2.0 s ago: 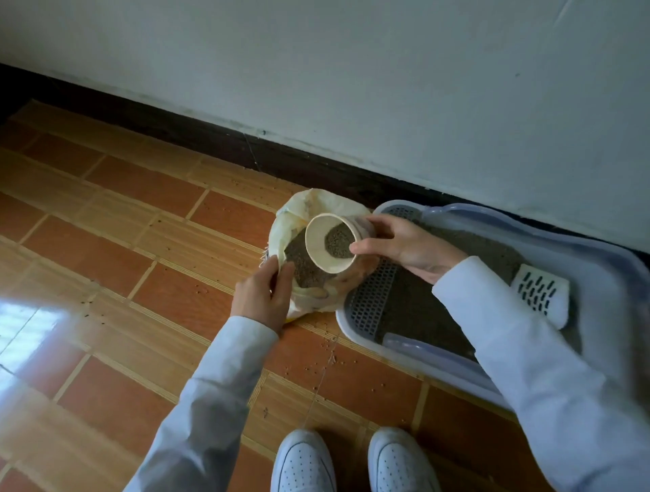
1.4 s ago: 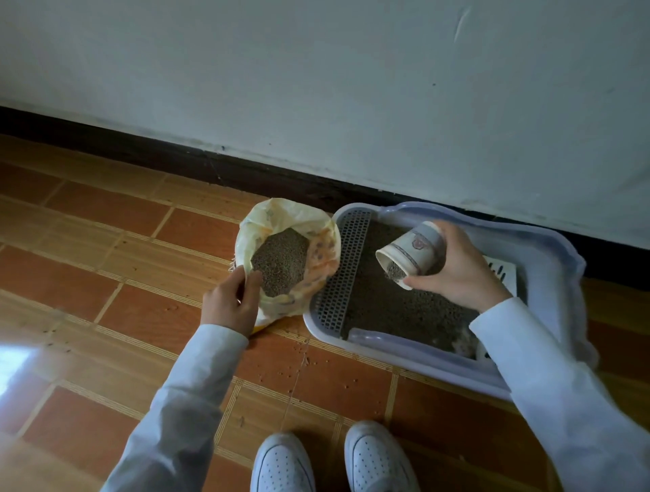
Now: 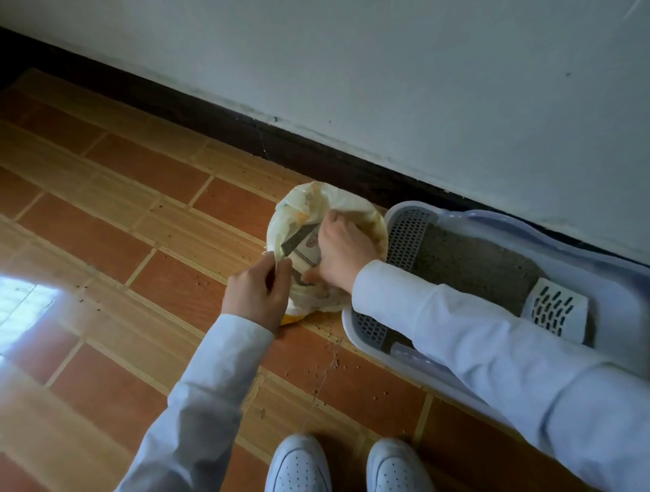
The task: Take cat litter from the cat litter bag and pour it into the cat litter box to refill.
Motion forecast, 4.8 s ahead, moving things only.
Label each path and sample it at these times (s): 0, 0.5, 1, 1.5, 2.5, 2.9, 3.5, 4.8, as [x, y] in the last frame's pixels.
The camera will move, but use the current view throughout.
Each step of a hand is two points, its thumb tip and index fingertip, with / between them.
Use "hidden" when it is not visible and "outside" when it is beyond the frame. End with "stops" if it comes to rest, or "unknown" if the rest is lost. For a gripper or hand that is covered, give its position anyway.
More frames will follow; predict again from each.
pale yellow cat litter bag: [323, 252] [309, 243] [318, 251] [319, 258] [329, 261] [329, 260] [329, 259] [316, 249]
printed paper cup: [310, 252] [296, 245] [308, 266] [358, 249] [507, 270] [514, 267] [516, 230] [308, 263]
left hand: [287, 260]/[279, 279] [283, 269]/[275, 288] [284, 266]/[274, 287] [291, 273]/[281, 290] [298, 271]/[289, 287] [297, 271]/[288, 283] [296, 271]/[287, 285] [286, 269]/[275, 292]
right hand: [300, 275]/[327, 217] [310, 242]/[303, 234] [301, 280]/[315, 254] [372, 260]/[375, 233] [493, 289]/[529, 243] [498, 289]/[545, 235] [493, 268]/[552, 195] [325, 270]/[299, 232]

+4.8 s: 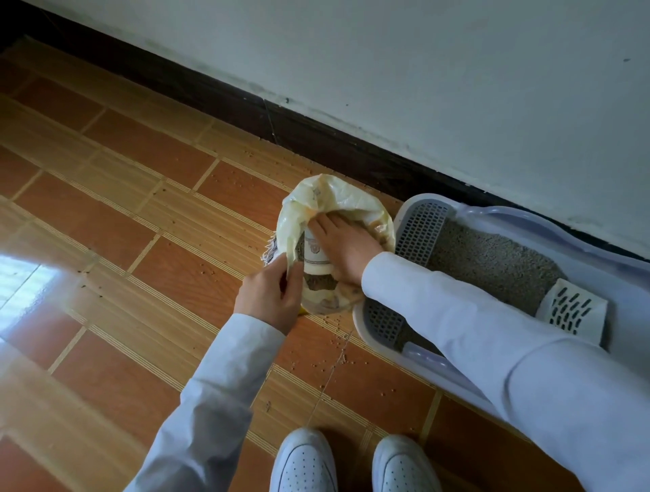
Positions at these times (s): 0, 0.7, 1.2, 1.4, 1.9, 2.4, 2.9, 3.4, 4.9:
pale yellow cat litter bag: [331, 243] [346, 269] [385, 293] [388, 293] [400, 301] [398, 298] [375, 285] [340, 266] hidden
printed paper cup: [319, 256] [333, 261] [461, 261] [521, 283] [547, 287] [569, 249] [352, 258] [327, 267] hidden
left hand: [299, 263]/[286, 286] [300, 265]/[291, 285] [312, 268]/[301, 280] [313, 264]/[305, 281] [318, 265]/[309, 282] [317, 265]/[306, 284] [305, 263]/[295, 284] [297, 262]/[287, 280] unknown
right hand: [336, 263]/[311, 223] [336, 269]/[345, 227] [466, 289]/[482, 236] [504, 310]/[546, 252] [520, 319]/[575, 249] [521, 282]/[614, 216] [347, 271]/[372, 214] [351, 214]/[365, 204] unknown

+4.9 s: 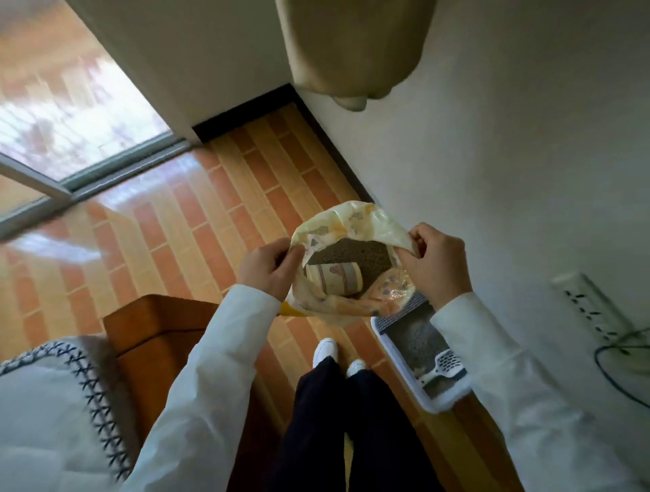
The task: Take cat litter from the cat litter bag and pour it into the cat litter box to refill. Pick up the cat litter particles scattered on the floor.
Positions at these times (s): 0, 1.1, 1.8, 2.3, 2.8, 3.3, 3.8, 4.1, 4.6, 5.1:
pale yellow cat litter bag: [350, 264] [80, 70] [151, 30] [231, 88] [262, 112] [264, 118] stops
printed paper cup: [334, 279] outside outside [174, 29] [220, 71] [218, 60] [218, 60] [218, 60] hidden hidden
left hand: [300, 244]/[299, 254] outside outside/[90, 13] [201, 68]/[198, 77] [238, 99]/[235, 105] [238, 91]/[237, 93] [168, 4]/[173, 4] outside outside outside
right hand: [395, 246]/[404, 248] [98, 3]/[106, 1] outside [242, 66]/[247, 67] [273, 98]/[277, 98] [269, 96]/[277, 92] [217, 15]/[228, 10] outside outside outside

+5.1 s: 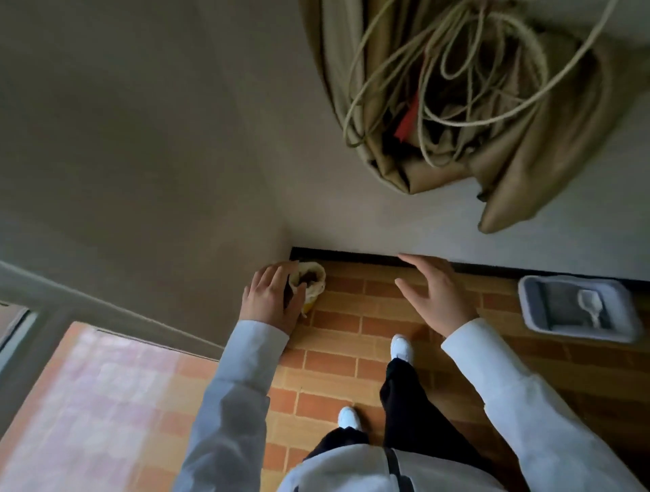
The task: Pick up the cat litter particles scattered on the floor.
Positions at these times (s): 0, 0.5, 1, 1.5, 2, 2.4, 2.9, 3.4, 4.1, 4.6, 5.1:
left hand: [301, 284]/[294, 269] [490, 300]/[484, 277] outside outside outside outside outside [540, 273]/[525, 266] [484, 303]/[479, 296] [480, 311]/[479, 305] [479, 316]/[480, 311]
right hand: [397, 280]/[398, 256] [637, 349]/outside outside outside outside outside outside [581, 256]/[575, 248] [509, 294]/[508, 290] [498, 310]/[501, 305] [498, 313]/[498, 308]

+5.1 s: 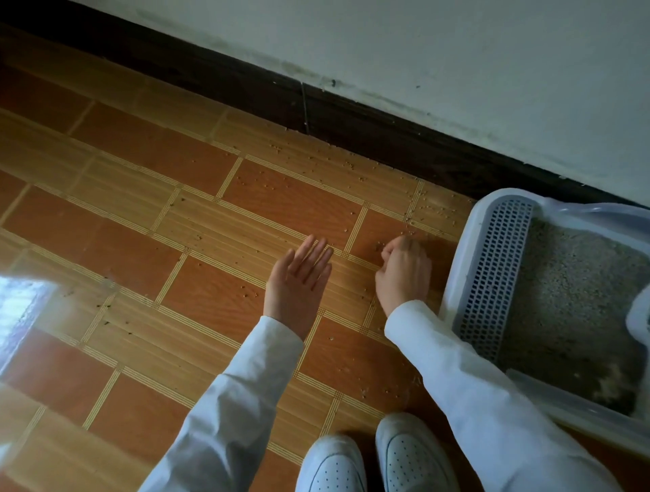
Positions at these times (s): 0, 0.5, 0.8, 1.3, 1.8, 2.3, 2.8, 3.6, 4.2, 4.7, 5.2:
left hand: [298, 251]/[319, 239] [316, 256]/[337, 245] [313, 258]/[333, 248] [308, 269]/[330, 254] [306, 268]/[332, 257] [319, 271]/[342, 260] [303, 273]/[326, 259] [311, 293]/[335, 281] [322, 288]/[347, 278] [311, 285]/[335, 273] [306, 290]/[328, 278]
right hand: [385, 260]/[390, 246] [384, 253]/[386, 238] [380, 255]/[379, 242] [392, 259]/[401, 245] [392, 269]/[391, 247] [352, 264]/[349, 256] [378, 247]/[383, 243] [393, 282]/[416, 258] [388, 295]/[395, 263] [387, 277]/[393, 252] [376, 274]/[373, 267]

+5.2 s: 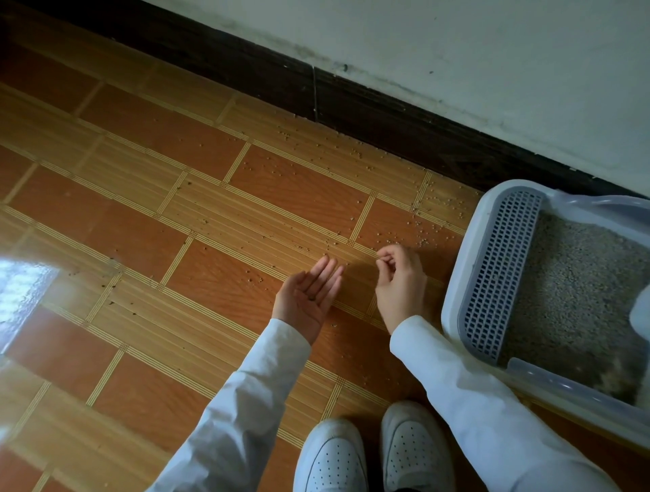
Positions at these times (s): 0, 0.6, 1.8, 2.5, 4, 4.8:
left hand: [311, 277]/[334, 265] [284, 270]/[304, 258] [302, 274]/[325, 262] [296, 270]/[317, 256] [297, 269]/[317, 254] [299, 265]/[315, 251]
right hand: [382, 263]/[379, 256] [336, 244]/[341, 241] [398, 243]/[398, 242] [382, 239]/[389, 229] [328, 250]/[328, 252] [372, 248]/[374, 248]

